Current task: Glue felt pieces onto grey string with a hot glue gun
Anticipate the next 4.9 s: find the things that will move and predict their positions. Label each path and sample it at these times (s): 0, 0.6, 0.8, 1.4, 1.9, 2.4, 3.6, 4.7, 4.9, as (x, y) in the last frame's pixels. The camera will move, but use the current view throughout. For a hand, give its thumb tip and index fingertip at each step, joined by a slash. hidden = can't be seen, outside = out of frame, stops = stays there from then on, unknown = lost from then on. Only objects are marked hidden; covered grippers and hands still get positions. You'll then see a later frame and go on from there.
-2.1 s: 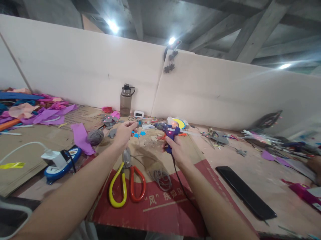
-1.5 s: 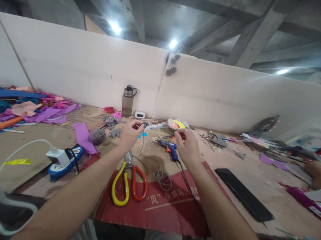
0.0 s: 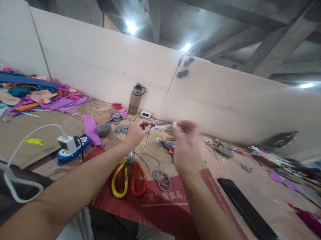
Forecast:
small felt piece on grey string: (152, 125) (155, 130) (155, 130) (157, 134) (156, 138) (155, 134) (154, 136) (127, 109) (132, 110)
left hand: (150, 127)/(150, 126) (155, 129)/(155, 128) (155, 130)/(155, 130) (156, 134)/(157, 135) (156, 138)/(155, 138) (153, 135)/(154, 135) (154, 137)/(154, 137) (126, 108)/(126, 109) (132, 108)/(132, 109)
right hand: (162, 130)/(165, 124) (159, 131)/(160, 131) (159, 131)/(159, 132) (160, 131)/(159, 134) (158, 135)/(158, 138) (158, 136)/(158, 137) (157, 137)/(157, 136) (170, 149)/(167, 154) (173, 149)/(176, 154)

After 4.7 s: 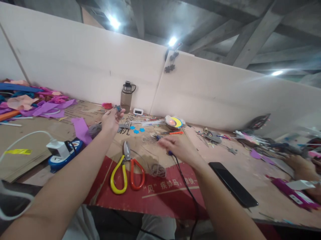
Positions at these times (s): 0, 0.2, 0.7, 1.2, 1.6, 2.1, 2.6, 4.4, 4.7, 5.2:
blue hot glue gun: (161, 139) (166, 142) (166, 141) (166, 141) (171, 130) (166, 123) (160, 126) (168, 139) (173, 142) (173, 142)
small felt piece on grey string: (118, 109) (123, 109) (99, 100) (138, 114) (139, 117) (141, 118) (143, 120) (141, 117) (146, 122) (147, 122)
left hand: (117, 108)/(117, 108) (123, 107)/(123, 108) (99, 100)/(100, 98) (137, 115)/(137, 116) (138, 117)/(137, 119) (140, 118)/(139, 120) (143, 119)/(142, 121) (140, 118)/(140, 118) (144, 123)/(145, 121) (145, 122)/(145, 122)
right hand: (163, 142)/(161, 148) (167, 143)/(170, 147) (165, 142)/(165, 139) (165, 144)/(169, 147) (170, 137)/(170, 137) (161, 134)/(160, 126) (158, 136)/(158, 128) (170, 138)/(173, 141) (151, 127)/(157, 124) (150, 123)/(150, 124)

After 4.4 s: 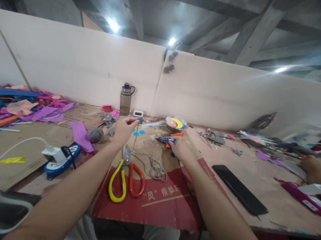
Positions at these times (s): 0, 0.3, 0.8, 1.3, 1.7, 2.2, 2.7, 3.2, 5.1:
blue hot glue gun: (169, 141) (174, 146) (174, 146) (174, 146) (174, 146) (174, 146) (174, 146) (174, 146) (169, 139)
small felt piece on grey string: (140, 120) (145, 124) (146, 125) (146, 126) (146, 126) (150, 130) (150, 133) (147, 127) (134, 121)
left hand: (139, 120)/(139, 120) (144, 126)/(145, 124) (144, 124)/(144, 124) (145, 125)/(145, 127) (146, 125)/(146, 127) (149, 132)/(150, 129) (149, 135)/(150, 134) (148, 128)/(146, 129) (135, 121)/(132, 122)
right hand: (171, 141)/(174, 143) (151, 131)/(157, 127) (150, 126)/(149, 127) (149, 126)/(150, 128) (150, 126)/(152, 127) (153, 130)/(153, 132) (151, 133)/(151, 134) (151, 131)/(150, 133) (167, 142)/(167, 141)

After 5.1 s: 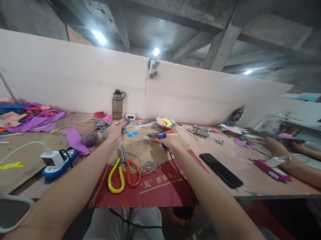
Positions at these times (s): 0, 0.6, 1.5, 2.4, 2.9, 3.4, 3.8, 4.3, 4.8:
blue hot glue gun: (160, 136) (153, 125) (150, 127) (151, 128) (152, 128) (156, 137) (161, 138) stops
small felt piece on grey string: (127, 122) (133, 121) (135, 122) (135, 122) (135, 122) (133, 121) (138, 123) (139, 125) (140, 126)
left hand: (128, 122)/(125, 123) (132, 123)/(130, 125) (135, 124)/(134, 125) (136, 124)/(134, 126) (134, 124)/(133, 125) (133, 123)/(132, 123) (136, 126)/(137, 125) (138, 126)/(138, 126) (139, 127)/(139, 127)
right hand: (159, 139)/(159, 138) (150, 133)/(150, 130) (149, 135)/(148, 129) (149, 135)/(148, 131) (149, 135)/(149, 131) (157, 137)/(159, 139) (136, 128)/(143, 125) (143, 126)/(143, 128) (143, 126)/(144, 130)

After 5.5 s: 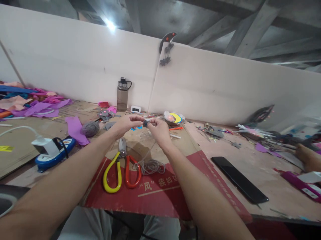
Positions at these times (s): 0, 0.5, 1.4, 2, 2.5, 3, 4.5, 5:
small felt piece on grey string: (145, 123) (144, 123) (145, 122) (143, 122) (144, 121) (145, 122) (131, 115) (133, 117)
left hand: (143, 124)/(146, 121) (141, 126)/(144, 124) (145, 123)/(144, 122) (142, 124)/(142, 123) (143, 122)/(144, 123) (146, 125)/(146, 123) (131, 115)/(130, 116) (133, 116)/(132, 118)

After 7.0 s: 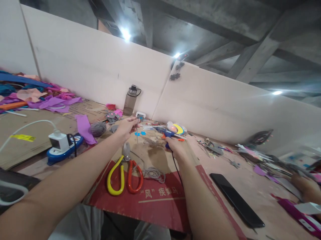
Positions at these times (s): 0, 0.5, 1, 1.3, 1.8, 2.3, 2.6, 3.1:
blue hot glue gun: (168, 134) (172, 110) (161, 129) (161, 129) (161, 129) (161, 129) (165, 129) (163, 142)
small felt piece on grey string: (141, 119) (139, 120) (142, 123) (144, 125) (144, 125) (143, 124) (142, 124) (147, 124)
left hand: (140, 120)/(140, 119) (139, 121)/(138, 122) (143, 124)/(141, 124) (145, 125)/(143, 125) (146, 125)/(144, 125) (145, 125)/(143, 126) (143, 124)/(141, 125) (147, 127)/(144, 127)
right hand: (166, 137)/(163, 137) (167, 119)/(166, 115) (159, 135)/(158, 131) (159, 136)/(159, 130) (159, 136)/(159, 130) (159, 137)/(159, 129) (162, 133)/(161, 132) (164, 140)/(170, 143)

